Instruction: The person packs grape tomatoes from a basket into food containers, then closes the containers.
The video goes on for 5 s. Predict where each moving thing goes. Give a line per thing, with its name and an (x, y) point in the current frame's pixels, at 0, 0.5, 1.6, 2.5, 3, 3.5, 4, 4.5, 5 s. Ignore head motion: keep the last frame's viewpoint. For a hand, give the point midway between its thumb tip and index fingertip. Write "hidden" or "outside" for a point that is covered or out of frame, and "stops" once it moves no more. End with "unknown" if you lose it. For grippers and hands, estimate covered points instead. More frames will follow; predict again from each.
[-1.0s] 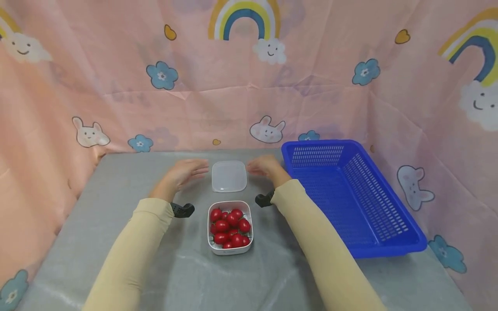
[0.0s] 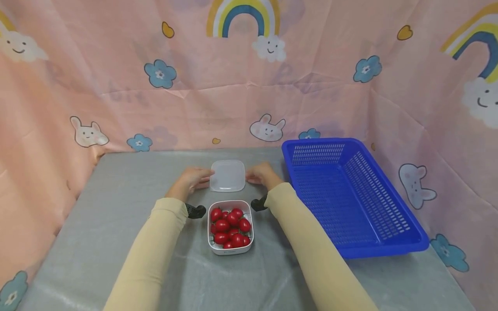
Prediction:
translucent square plastic lid: (228, 175) (225, 176) (225, 178) (227, 181) (230, 187) (232, 208) (230, 221) stops
left hand: (219, 172) (214, 175) (214, 177) (213, 182) (215, 189) (218, 209) stops
right hand: (253, 174) (249, 175) (253, 177) (257, 182) (260, 188) (259, 204) (259, 214) (258, 211) (257, 208)

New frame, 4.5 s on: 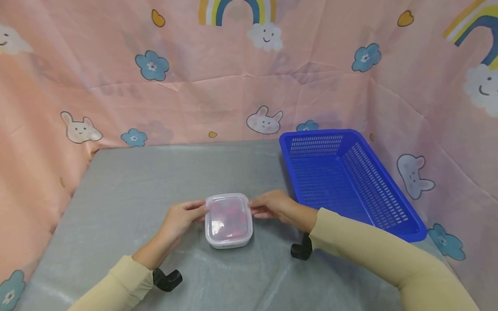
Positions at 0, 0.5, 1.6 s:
left hand: (215, 204) (217, 205) (219, 222)
right hand: (256, 205) (254, 202) (259, 229)

